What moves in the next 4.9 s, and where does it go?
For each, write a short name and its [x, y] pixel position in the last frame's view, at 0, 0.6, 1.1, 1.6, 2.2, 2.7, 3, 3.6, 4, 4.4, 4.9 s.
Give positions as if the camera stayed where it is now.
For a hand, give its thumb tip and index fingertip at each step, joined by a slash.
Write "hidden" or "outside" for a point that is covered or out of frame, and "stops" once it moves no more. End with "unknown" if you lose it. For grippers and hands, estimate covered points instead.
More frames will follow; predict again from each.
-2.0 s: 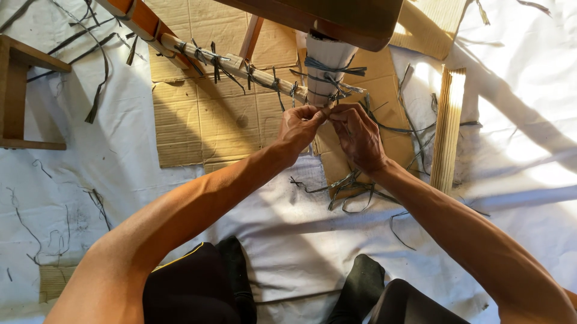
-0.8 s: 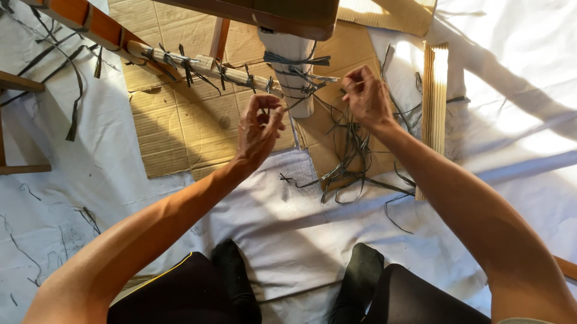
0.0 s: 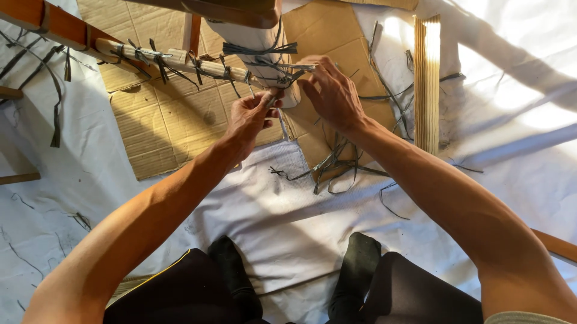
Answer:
dark raffia tie strip: [285, 85] [286, 85] [288, 87] [288, 89] [285, 96] [286, 95] [284, 95] [284, 92] [282, 97] stops
dark raffia tie strip: hidden hidden hidden hidden hidden hidden hidden hidden [341, 135] [354, 79] [344, 93]
left hand: [273, 91]/[282, 97] [284, 95]/[290, 98] [287, 94]/[290, 96] [289, 93]/[290, 95] [291, 97]/[293, 96] [289, 99]/[293, 96] [289, 98]/[291, 95] [276, 93]/[281, 100] [281, 131]/[285, 130] [221, 106]/[221, 111] [244, 66]/[248, 65]
right hand: [300, 81]/[303, 67] [297, 79]/[297, 77] [303, 85]/[307, 88] [302, 87]/[305, 92] [291, 109]/[289, 113] [293, 105]/[294, 101] [296, 102]/[295, 98] [344, 85]/[347, 91] [337, 135]/[342, 133] [353, 71]/[354, 69] [328, 49]/[318, 63]

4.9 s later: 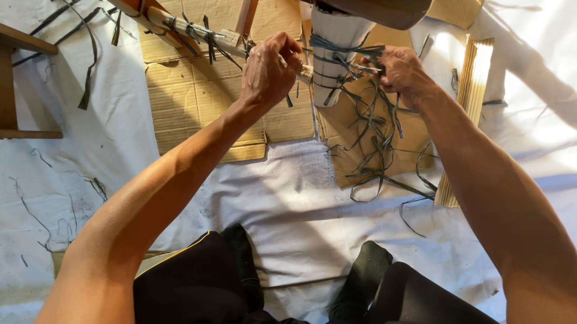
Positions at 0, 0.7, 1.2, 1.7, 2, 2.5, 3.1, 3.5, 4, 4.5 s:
dark raffia tie strip: [388, 97] [356, 58] [344, 88] [316, 100] [308, 95] [313, 91] [286, 100] [280, 100] [324, 110] [327, 122]
left hand: [292, 54]/[297, 54] [303, 47]/[296, 53] [301, 96]/[291, 104] [303, 113]/[303, 112] [302, 114]/[291, 112] [298, 115]/[300, 97] [313, 88]/[313, 76] [297, 96]/[299, 98] [322, 120]/[318, 121] [319, 129]/[317, 127]
right hand: [381, 49]/[367, 62] [355, 71]/[362, 45] [351, 99]/[356, 97] [340, 125]/[340, 119] [368, 91]/[368, 93] [402, 41]/[391, 54] [344, 48]/[345, 44] [363, 85]/[365, 87] [357, 126]/[347, 110] [342, 126]/[334, 112]

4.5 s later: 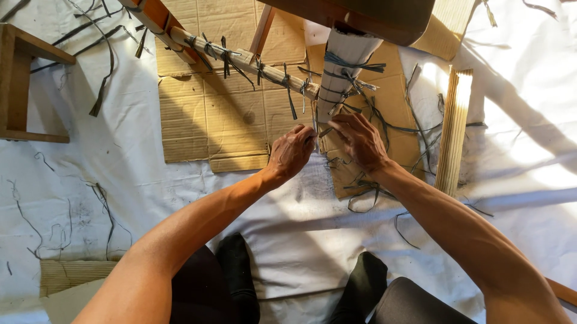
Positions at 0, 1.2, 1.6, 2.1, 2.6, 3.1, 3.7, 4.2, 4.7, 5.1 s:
dark raffia tie strip: [323, 131] [328, 110] [330, 111] [329, 109] [327, 108] [327, 106] [328, 107] [325, 110] stops
left hand: [315, 137]/[313, 136] [325, 114]/[325, 129] [319, 110]/[318, 117] [313, 112]/[313, 116] [317, 110]/[313, 114] [328, 108]/[322, 114] [329, 111]/[322, 115] [328, 114]/[327, 116] [328, 116]/[325, 120] [329, 113]/[325, 114]
right hand: [336, 134]/[330, 121] [330, 132]/[332, 124] [350, 112]/[353, 116] [355, 95]/[355, 96] [337, 105]/[340, 103] [338, 105]/[343, 108] [339, 117]/[333, 122] [337, 114]/[348, 102] [338, 125]/[335, 118] [338, 128]/[335, 121]

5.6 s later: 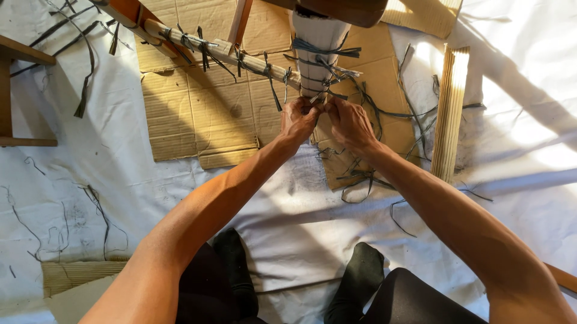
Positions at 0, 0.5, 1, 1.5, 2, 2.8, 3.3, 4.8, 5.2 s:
dark raffia tie strip: [320, 102] [322, 98] [320, 100] [318, 96] [318, 98] [332, 97] stops
dark raffia tie strip: hidden hidden hidden hidden hidden [424, 105] [379, 113] [415, 63] [389, 87]
left hand: [321, 106]/[320, 107] [322, 107]/[317, 108] [318, 105]/[321, 107] [313, 103]/[317, 105] [318, 105]/[315, 104] [309, 129]/[307, 126] [303, 127]/[302, 123] [283, 105]/[281, 101] [329, 117]/[329, 108]
right hand: [329, 106]/[329, 109] [328, 107]/[333, 100] [326, 105]/[329, 99] [326, 105]/[322, 99] [327, 101]/[324, 102] [424, 88]/[425, 91] [383, 109]/[385, 111] [442, 58]/[442, 53] [411, 67]/[405, 68]

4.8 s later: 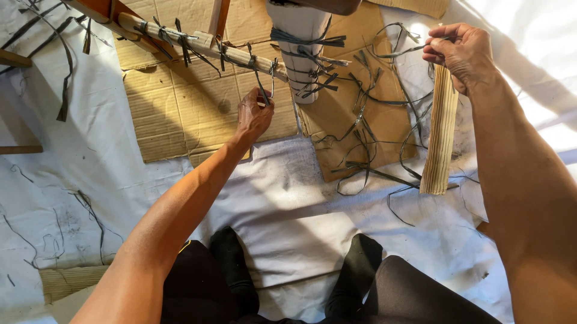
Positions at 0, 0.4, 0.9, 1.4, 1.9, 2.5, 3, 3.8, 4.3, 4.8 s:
dark raffia tie strip: [404, 47] [376, 74] [318, 122] [316, 114] [329, 82] [294, 99] [302, 114] [300, 121] [302, 114] [307, 112]
left hand: [271, 100]/[269, 96] [317, 109]/[317, 99] [320, 127]/[317, 128] [320, 107]/[325, 109] [282, 95]/[281, 82] [279, 99]/[281, 104] [282, 119]/[282, 128] [298, 129]/[300, 124] [299, 114]/[296, 110] [306, 113]/[308, 123]
right hand: [432, 39]/[432, 34] [397, 52]/[391, 53] [398, 68]/[392, 65] [323, 116]/[316, 131] [332, 73]/[330, 74] [332, 101]/[333, 95] [321, 124]/[316, 115] [307, 129]/[298, 116] [308, 127]/[305, 122] [310, 122]/[307, 116]

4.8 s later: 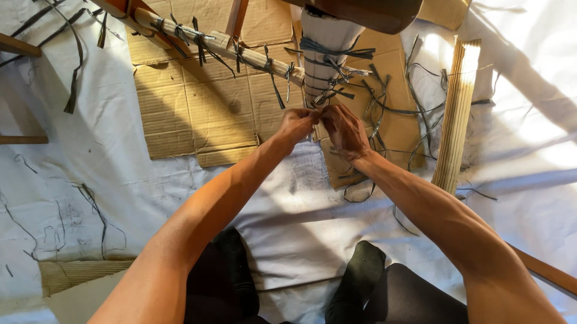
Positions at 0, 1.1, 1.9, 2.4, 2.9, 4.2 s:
left hand: [318, 111]/[319, 122] [309, 113]/[313, 111] [315, 104]/[315, 109] [319, 105]/[319, 109] [320, 109]/[323, 113] [321, 111]/[322, 114]
right hand: [323, 120]/[321, 115] [345, 92]/[346, 79] [329, 99]/[330, 98] [323, 112]/[319, 121] [340, 105]/[350, 98] [334, 121]/[328, 113]

